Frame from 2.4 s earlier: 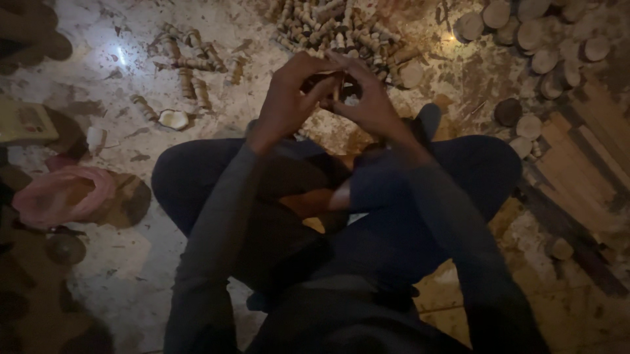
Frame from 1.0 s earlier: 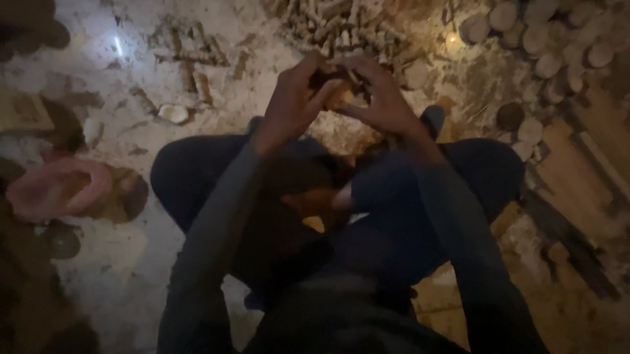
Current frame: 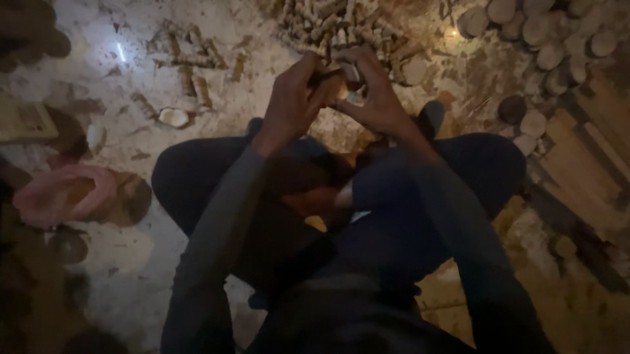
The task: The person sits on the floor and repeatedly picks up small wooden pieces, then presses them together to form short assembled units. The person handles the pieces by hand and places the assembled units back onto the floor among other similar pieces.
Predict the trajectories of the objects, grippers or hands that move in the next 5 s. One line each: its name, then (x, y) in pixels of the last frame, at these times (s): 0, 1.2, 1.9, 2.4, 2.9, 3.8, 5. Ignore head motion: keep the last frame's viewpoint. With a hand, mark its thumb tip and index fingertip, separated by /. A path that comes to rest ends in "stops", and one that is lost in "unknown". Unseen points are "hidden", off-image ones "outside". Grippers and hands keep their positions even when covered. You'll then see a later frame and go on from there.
round wooden disc: (349, 79) (350, 77) (338, 82) (338, 86) (338, 86) (341, 85) (336, 83)
reddish sandpaper piece: (326, 75) (304, 66) (314, 72) (315, 75) (315, 76) (315, 69) (302, 61)
left hand: (327, 74)/(318, 71) (315, 65)/(305, 62) (318, 70)/(316, 63) (320, 72)/(312, 71) (318, 69)/(311, 67) (317, 65)/(306, 66) (308, 59)/(299, 63)
right hand: (328, 102)/(334, 58) (331, 93)/(343, 52) (326, 102)/(330, 59) (329, 94)/(325, 63) (335, 96)/(331, 58) (338, 89)/(326, 70) (332, 103)/(328, 58)

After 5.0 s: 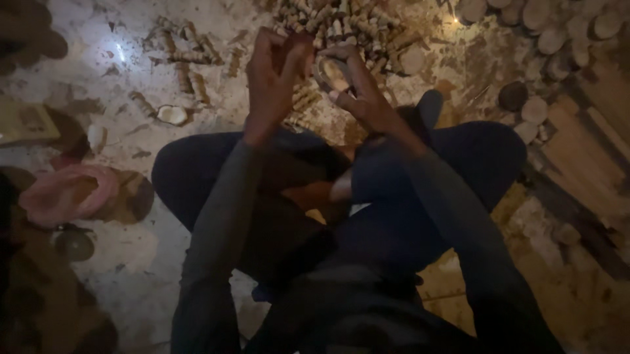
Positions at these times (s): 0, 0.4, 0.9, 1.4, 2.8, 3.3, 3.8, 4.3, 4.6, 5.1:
round wooden disc: (334, 75) (334, 79) (335, 76) (340, 67) (347, 94) (337, 85) (335, 83) (343, 89) (343, 88) (328, 80)
reddish sandpaper piece: (298, 53) (307, 64) (291, 55) (302, 54) (329, 83) (314, 73) (314, 71) (330, 83) (331, 82) (298, 58)
left hand: (304, 51)/(296, 55) (316, 66)/(307, 64) (299, 54)/(291, 38) (298, 57)/(294, 36) (329, 71)/(331, 59) (317, 62)/(318, 52) (318, 63)/(319, 53) (329, 68)/(329, 59) (327, 67)/(328, 58) (299, 50)/(300, 40)
right hand: (330, 95)/(325, 50) (328, 100)/(327, 52) (329, 98)/(332, 53) (330, 89)/(337, 46) (355, 73)/(331, 70) (339, 80)/(327, 53) (325, 92)/(326, 61) (330, 92)/(329, 61) (329, 93)/(326, 60) (328, 88)/(324, 58)

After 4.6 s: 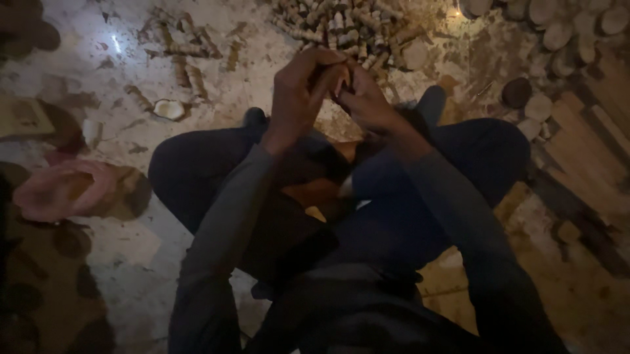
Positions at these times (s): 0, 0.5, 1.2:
round wooden disc: (345, 83) (331, 75) (330, 74)
reddish sandpaper piece: (335, 77) (301, 52) (312, 61)
left hand: (331, 61)/(331, 52) (302, 43)/(303, 33) (314, 49)/(313, 39)
right hand: (332, 88)/(329, 54) (330, 83)/(327, 52) (330, 68)/(328, 56)

